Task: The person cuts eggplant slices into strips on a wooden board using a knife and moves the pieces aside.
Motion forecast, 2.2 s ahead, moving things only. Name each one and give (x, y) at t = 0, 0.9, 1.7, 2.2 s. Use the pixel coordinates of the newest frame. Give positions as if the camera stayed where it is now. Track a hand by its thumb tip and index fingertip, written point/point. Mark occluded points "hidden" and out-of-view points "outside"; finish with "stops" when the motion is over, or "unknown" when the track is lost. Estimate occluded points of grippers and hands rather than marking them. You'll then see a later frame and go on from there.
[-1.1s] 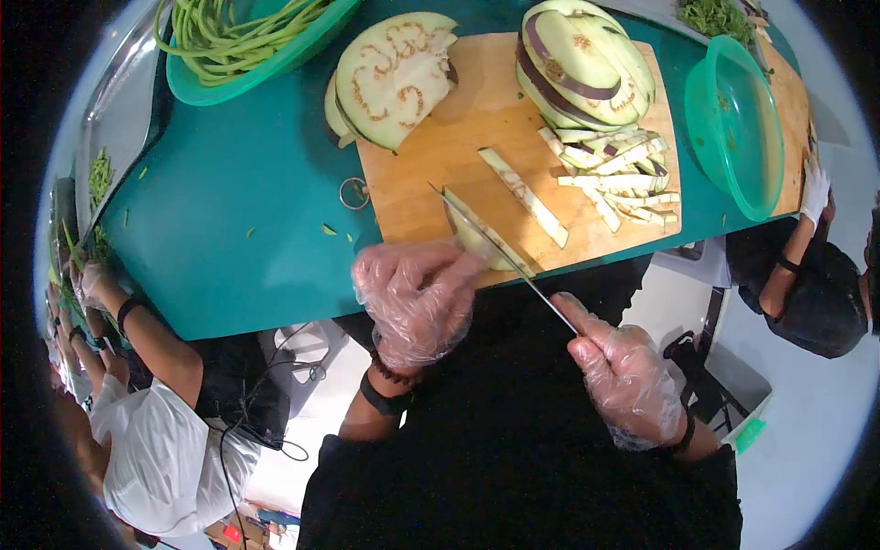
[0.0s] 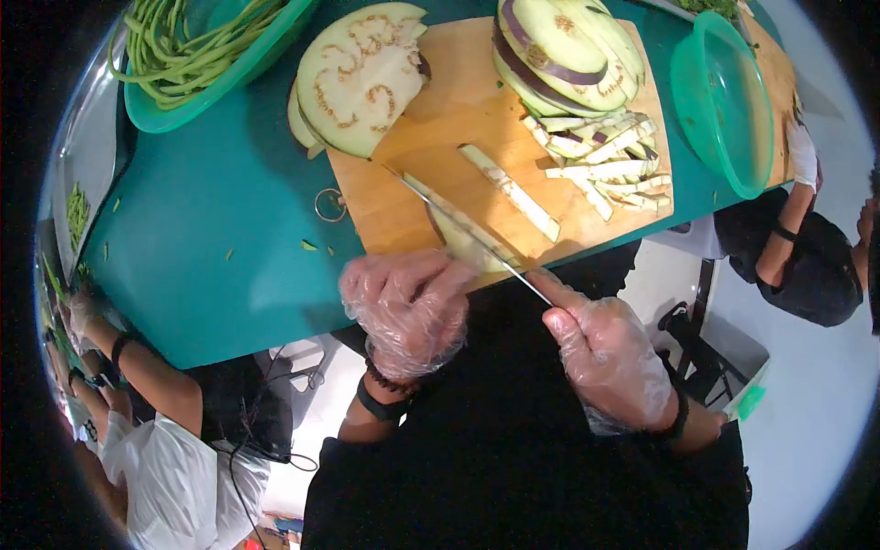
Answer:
knife with yellow-green handle: (488, 250) (493, 244) (593, 217) (536, 242)
left hand: (449, 286)/(471, 265) (443, 282)/(470, 262) (447, 283)/(450, 239) (443, 270)/(433, 236)
right hand: (548, 309)/(529, 268) (551, 301)/(534, 279) (619, 305)/(621, 252) (582, 330)/(573, 266)

